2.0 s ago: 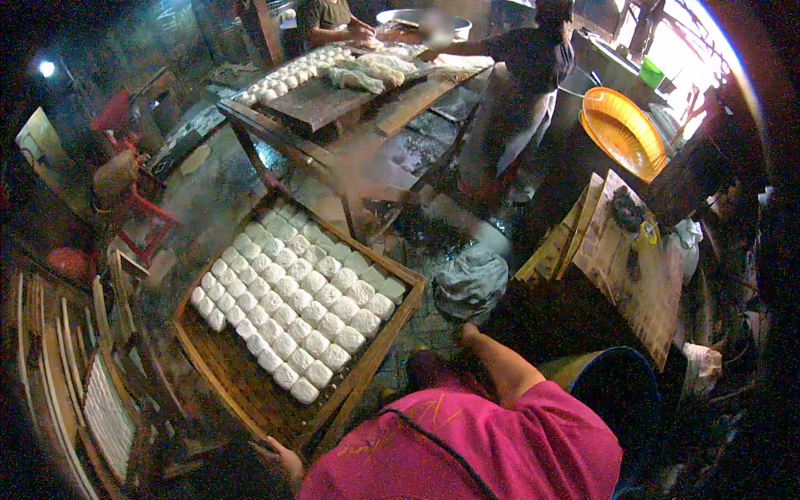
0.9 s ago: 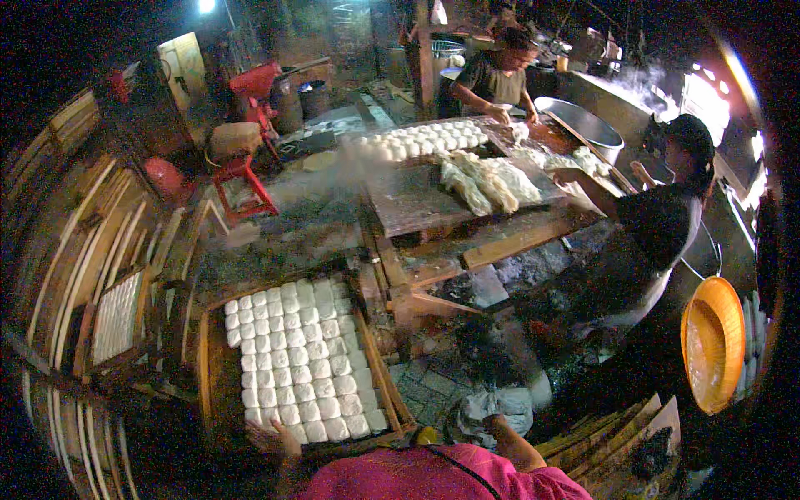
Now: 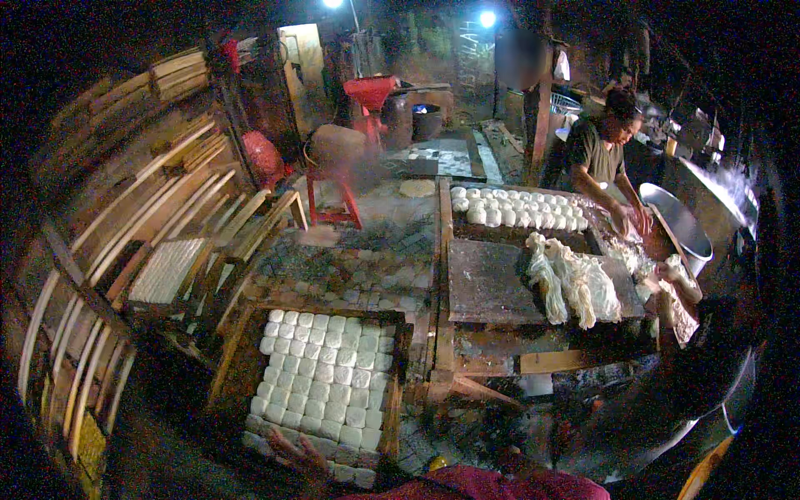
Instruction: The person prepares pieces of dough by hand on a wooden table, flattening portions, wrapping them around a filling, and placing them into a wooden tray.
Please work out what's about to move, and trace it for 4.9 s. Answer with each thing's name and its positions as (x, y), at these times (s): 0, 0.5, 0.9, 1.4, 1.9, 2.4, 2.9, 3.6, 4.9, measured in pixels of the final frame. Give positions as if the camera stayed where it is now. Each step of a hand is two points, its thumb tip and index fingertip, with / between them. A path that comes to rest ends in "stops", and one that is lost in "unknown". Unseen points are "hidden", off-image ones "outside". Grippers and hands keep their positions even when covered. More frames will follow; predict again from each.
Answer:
dark wooden board: (531, 282) (531, 282) (531, 282) (531, 282) (531, 282) (531, 282) (552, 285) (541, 283) (532, 286)
left hand: (291, 446)/(263, 439) (307, 436)/(281, 422) (376, 390)/(354, 371) (441, 345)/(428, 322) (440, 333)/(429, 309) (437, 306)/(419, 297) (440, 284)/(409, 289) (443, 287)/(418, 288) (441, 282)/(411, 285)
right hand: (493, 425)/(495, 427) (540, 439)/(541, 440) (579, 368)/(581, 356) (596, 334)/(595, 329) (590, 362)/(588, 355) (615, 339)/(613, 334) (607, 318)/(599, 321) (611, 307)/(600, 306) (603, 300)/(595, 301)

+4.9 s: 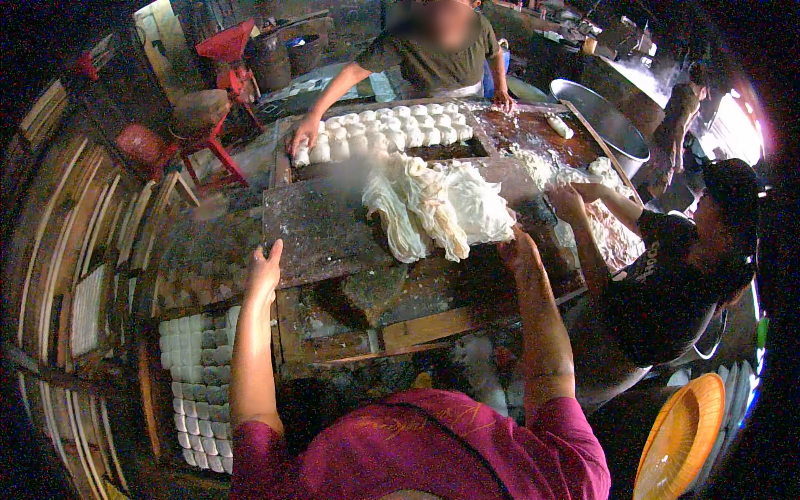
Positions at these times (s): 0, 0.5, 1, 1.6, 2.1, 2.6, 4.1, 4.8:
dark wooden board: (395, 221) (405, 217) (416, 212) (406, 209) (416, 208) stops
flat gray stone: (374, 289) (374, 289) (396, 286) (392, 286) (375, 291) (366, 289) (342, 297) (342, 297)
bunch of white cloths: (479, 204) (479, 204) (479, 204) (479, 204) (479, 204) (479, 204) (479, 204) (463, 200)
left hand: (281, 238)/(261, 245) (290, 232)/(272, 235) (287, 227)/(270, 232) (292, 217)/(278, 222) (304, 224)/(286, 230) (243, 180)/(233, 175) (323, 321)/(291, 287) (312, 284)/(285, 268)
right hand: (514, 222)/(504, 223) (515, 237)/(501, 243) (381, 320)/(340, 286) (389, 327)/(349, 310) (342, 322)/(310, 283) (330, 314)/(303, 277) (477, 335)/(481, 319) (456, 199)/(473, 205)

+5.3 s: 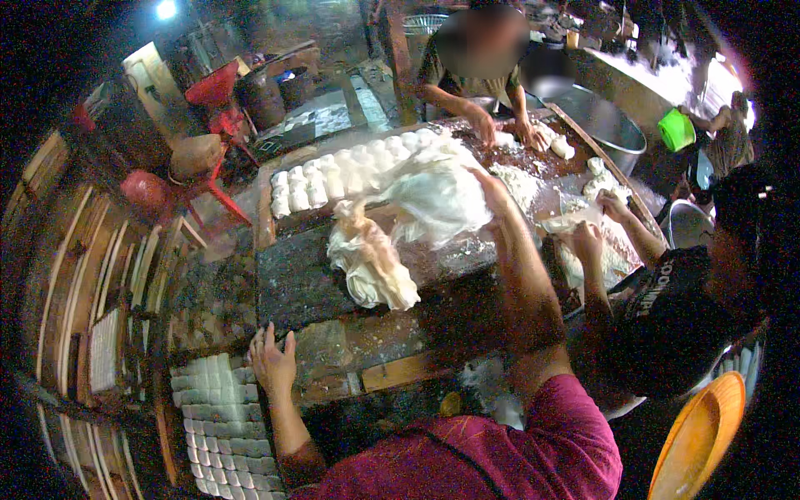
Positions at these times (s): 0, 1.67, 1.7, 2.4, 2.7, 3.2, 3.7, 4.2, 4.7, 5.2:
bunch of white cloths: (438, 194) (437, 235) (437, 235) (437, 235) (437, 235) hidden hidden hidden hidden hidden
bunch of cream cloths: (381, 260) (293, 346) (296, 345) (467, 211) (458, 213) (463, 219) stops
bunch of white cloths: (355, 267) (355, 267) (355, 267) (355, 267) (355, 267) (352, 258) (281, 347) (306, 348) (347, 341) (438, 205)
left hand: (292, 336)/(270, 326) (294, 346)/(296, 323) (295, 347)/(298, 324) (275, 355)/(273, 335) (249, 359)/(242, 345) (339, 385)/(340, 360) (299, 349)/(303, 316) (278, 335)/(305, 312) (283, 328)/(328, 311) (299, 326)/(317, 307)
right hand: (471, 172)/(459, 177) (336, 300)/(322, 305) (334, 310)/(323, 308) (483, 175)/(495, 165) (460, 207)/(474, 190) (357, 244)/(372, 235) (320, 306)/(305, 286) (363, 327)/(341, 315) (379, 299)/(366, 304) (469, 187)/(467, 186)

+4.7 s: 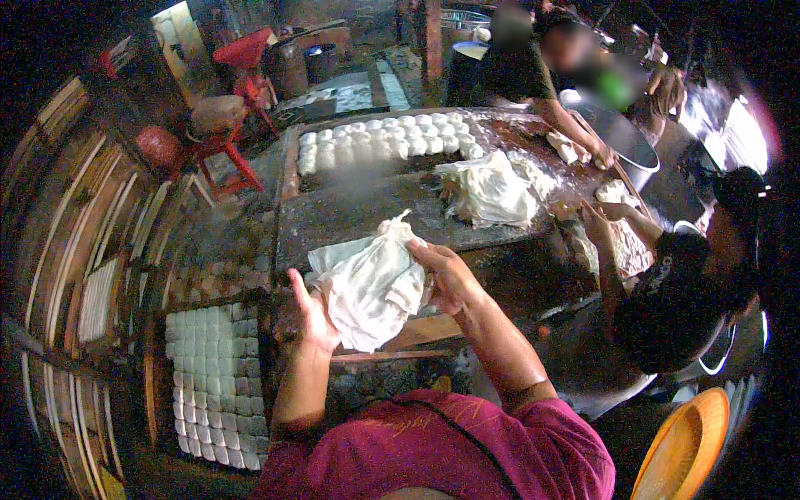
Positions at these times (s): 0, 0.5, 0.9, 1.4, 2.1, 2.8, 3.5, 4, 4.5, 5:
bunch of white cloths: (372, 284) (461, 172) (485, 191) stops
left hand: (305, 270)/(350, 259) (320, 271)/(338, 256) (305, 293)/(295, 273) (325, 298)/(306, 272) stops
right hand: (406, 246)/(390, 254) (493, 160)/(490, 160) (490, 255)/(499, 238) (479, 287)/(494, 269) (491, 287)/(519, 272) (483, 292)/(493, 275) stops

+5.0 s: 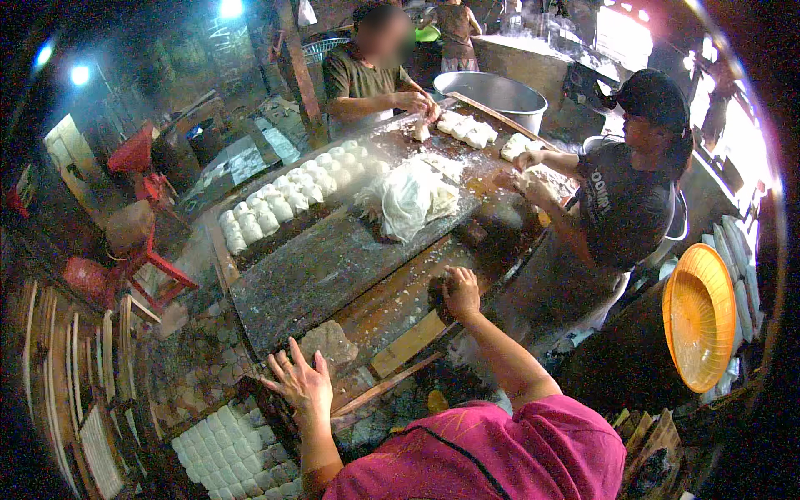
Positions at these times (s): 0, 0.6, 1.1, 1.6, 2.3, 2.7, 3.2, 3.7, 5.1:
small cloth with white filling: hidden hidden hidden hidden hidden hidden (485, 139) (504, 159) (306, 290)
left hand: (316, 354)/(289, 341) (316, 354)/(289, 341) (316, 354)/(289, 341) (316, 354)/(289, 342) (316, 353)/(289, 340) (310, 362)/(286, 345) (302, 373)/(282, 356) (305, 377)/(285, 360) (320, 352)/(291, 341)
right hand: (446, 284)/(449, 268) (448, 282)/(449, 268) (447, 284)/(449, 269) (444, 283)/(448, 271) (448, 283)/(449, 269) (467, 180)/(469, 178) (474, 133)/(474, 134) (495, 156)/(500, 155) (319, 272)/(314, 273)

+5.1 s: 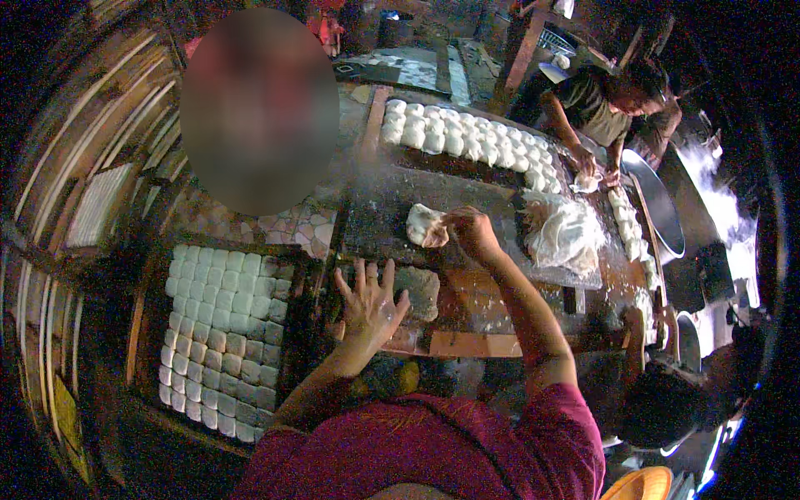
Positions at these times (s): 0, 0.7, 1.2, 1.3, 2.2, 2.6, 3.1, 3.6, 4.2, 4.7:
small cloth with white filling: (428, 226) (428, 225) (439, 227) (438, 225) (434, 217) (433, 224) (435, 222) (435, 228) (441, 228) (411, 223)
left hand: (404, 291)/(388, 261) (419, 228)/(424, 213) (428, 208)/(426, 202) (410, 195)/(409, 187) (383, 197)/(386, 190) (396, 203)/(398, 196) (399, 204)/(401, 194) (390, 204)/(392, 194) (395, 205)/(395, 197) (372, 208)/(371, 196)
right hand: (452, 222)/(447, 219) (470, 198)/(471, 197) (500, 227)/(501, 223) (503, 230)/(503, 223) (441, 213)/(442, 209) (433, 262)/(431, 233) (423, 240)/(440, 211) (425, 204)/(425, 192) (457, 209)/(458, 203) (460, 192)/(454, 193)

